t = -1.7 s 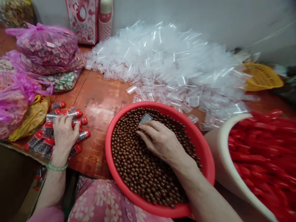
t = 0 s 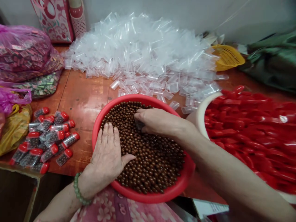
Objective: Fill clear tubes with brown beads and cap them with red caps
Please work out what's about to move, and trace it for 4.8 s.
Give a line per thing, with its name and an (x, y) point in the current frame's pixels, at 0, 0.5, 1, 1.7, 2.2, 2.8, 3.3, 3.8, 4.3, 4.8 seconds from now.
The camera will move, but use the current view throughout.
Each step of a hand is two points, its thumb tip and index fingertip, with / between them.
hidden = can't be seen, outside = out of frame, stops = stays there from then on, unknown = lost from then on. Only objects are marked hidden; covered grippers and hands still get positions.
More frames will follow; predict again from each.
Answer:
clear plastic tube: (140, 124) (136, 129) (131, 137) (126, 139) (124, 140) (138, 140) (143, 135) (131, 133) (123, 131) (119, 129)
red cap: hidden hidden hidden hidden hidden hidden hidden hidden (137, 118) (130, 122)
left hand: (133, 156)/(115, 129) (134, 146)/(122, 123) (132, 141)/(127, 121) (128, 142)/(124, 116) (126, 141)/(124, 117) (136, 143)/(140, 127) (137, 137)/(134, 115) (136, 142)/(132, 119) (131, 137)/(131, 124) (130, 134)/(131, 128)
right hand: (139, 128)/(134, 127) (131, 140)/(121, 135) (136, 143)/(124, 133) (131, 142)/(131, 138) (130, 142)/(135, 139) (142, 136)/(140, 130) (219, 131)/(216, 129) unknown

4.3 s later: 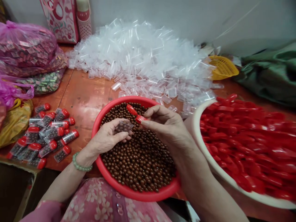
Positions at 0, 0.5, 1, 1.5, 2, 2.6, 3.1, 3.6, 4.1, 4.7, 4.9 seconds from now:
clear plastic tube: (124, 126) (123, 126) (121, 129) (121, 125) (122, 128) (123, 126) (122, 126) (119, 127) (121, 129) (122, 133) (119, 128)
red cap: (138, 117) (130, 120) (122, 121) (130, 122) (126, 123) (134, 121) (122, 115) (117, 117) (119, 120) (119, 125) (116, 120)
left hand: (131, 134)/(131, 123) (130, 132)/(131, 126) (130, 135)/(134, 132) (128, 131)/(129, 129) (128, 133)/(130, 131) (128, 132)/(130, 128) (128, 134)/(130, 125) (126, 133)/(131, 124) (126, 134)/(133, 125) (126, 137)/(135, 131) (127, 134)/(130, 131)
right hand: (141, 122)/(147, 117) (132, 127)/(131, 121) (128, 125)/(127, 123) (136, 128)/(135, 126) (131, 129)/(129, 127) (138, 126)/(138, 124) (127, 120)/(128, 118) (122, 123)/(120, 123) (124, 126)/(122, 128) (125, 130)/(123, 133) (119, 138)/(118, 124)

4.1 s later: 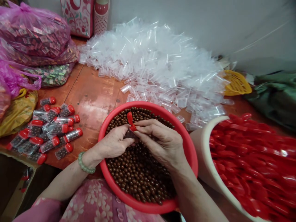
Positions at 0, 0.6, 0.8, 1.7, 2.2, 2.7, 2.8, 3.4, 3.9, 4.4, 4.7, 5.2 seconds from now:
clear plastic tube: (130, 134) (131, 138) (130, 134) (133, 135) (139, 140) (134, 133) (135, 132) (134, 130) (133, 132) (129, 132) (86, 121) hidden
red cap: (132, 125) (131, 130) (128, 125) (126, 120) (145, 132) (135, 122) (137, 121) (137, 121) (136, 122) (132, 124) (91, 116) hidden
left hand: (136, 140)/(144, 132) (135, 143)/(145, 138) (138, 141)/(141, 138) (144, 127)/(141, 132) (153, 140)/(145, 146) (145, 128)/(143, 134) (145, 127)/(143, 134) (143, 126)/(141, 133) (145, 126)/(141, 132) (141, 128)/(138, 132) (93, 122)/(94, 112) (117, 102)/(116, 94)
right hand: (136, 132)/(135, 135) (137, 137)/(135, 140) (129, 144)/(130, 129) (125, 144)/(130, 116) (163, 138)/(149, 126) (124, 139)/(136, 113) (126, 136)/(137, 113) (123, 137)/(139, 110) (125, 135)/(134, 121) (121, 138)/(131, 120) (123, 137)/(126, 122) (135, 128)/(135, 121)

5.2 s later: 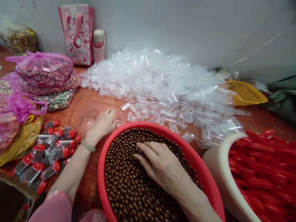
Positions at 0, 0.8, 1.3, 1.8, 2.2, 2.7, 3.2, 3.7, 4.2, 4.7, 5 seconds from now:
clear plastic tube: hidden hidden hidden (144, 147) (138, 150) (131, 153) (131, 156) (132, 153) (125, 153) (132, 164) (137, 171)
clear plastic tube: hidden hidden hidden (162, 145) (158, 156) (166, 161) (162, 169) (156, 179) (159, 176) (170, 172) (175, 174)
clear plastic tube: hidden hidden hidden (164, 144) (154, 150) (159, 147) stops
left hand: (117, 123)/(116, 114) (136, 115)/(135, 112) (147, 119)/(141, 114) (147, 140)/(157, 140) (128, 151)/(144, 146) (124, 153)/(130, 158) (130, 163)/(139, 161) (134, 163)/(139, 155) (123, 153)/(126, 152) (135, 165)/(136, 167) (137, 177)/(147, 182)
right hand: (137, 154)/(136, 145) (152, 147)/(151, 143) (161, 144)/(163, 130) (163, 148)/(160, 146) (166, 161)/(163, 164) (173, 163)/(169, 164) (166, 184)/(154, 184) (155, 191)/(144, 172) (161, 184)/(152, 168) (169, 179)/(160, 164) (176, 182)/(166, 166)

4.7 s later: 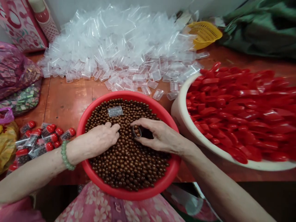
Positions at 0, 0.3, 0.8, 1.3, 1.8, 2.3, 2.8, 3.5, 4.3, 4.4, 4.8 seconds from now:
clear plastic tube: (108, 137) (113, 141) (120, 138) (113, 134) (109, 139) (112, 138) (109, 142) (113, 141) (97, 133) (100, 134) (104, 137)
red cap: hidden hidden hidden hidden hidden hidden hidden (207, 120) (115, 135) (117, 137) (112, 138)
left hand: (110, 137)/(112, 139) (113, 145)/(122, 146) (121, 148)/(130, 135) (116, 142)/(125, 133) (114, 147)/(124, 140) (115, 147)/(121, 140) (116, 147)/(120, 143) (121, 145)/(123, 140) (110, 132)/(107, 130) (114, 135)/(111, 133) (117, 141)/(116, 137)
right hand: (138, 136)/(129, 128) (143, 137)/(134, 127) (141, 134)/(133, 128) (139, 134)/(130, 117) (114, 141)/(105, 134) (114, 139)/(119, 137) (204, 120)/(198, 117) (207, 123)/(207, 123) (123, 139)/(118, 137) (122, 140)/(113, 132) (118, 140)/(112, 139)

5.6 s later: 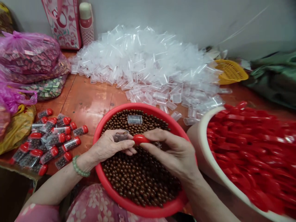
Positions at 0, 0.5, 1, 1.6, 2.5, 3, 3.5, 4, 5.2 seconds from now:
clear plastic tube: (121, 137) (122, 141) (123, 143) (123, 144) (119, 144) (118, 146) (120, 155) (67, 133) (66, 143)
clear plastic tube: hidden hidden hidden hidden hidden hidden hidden (157, 143) (145, 144)
red cap: (141, 139) (126, 134) (125, 136) (125, 139) (121, 136) (119, 135) (121, 147) (70, 129) (73, 142)
left hand: (140, 144)/(135, 144) (143, 153)/(134, 153) (139, 154)/(130, 154) (145, 156)/(129, 156) (138, 156)/(133, 155) (124, 120)/(135, 139) (130, 133)/(133, 150) (72, 132)/(70, 129) (150, 156)/(156, 146)
right hand: (143, 143)/(144, 141) (129, 137)/(131, 135) (130, 140)/(125, 136) (129, 141)/(125, 137) (120, 150)/(120, 128) (121, 149)/(122, 125) (122, 155)/(121, 136) (166, 136)/(163, 129) (149, 155)/(145, 141)

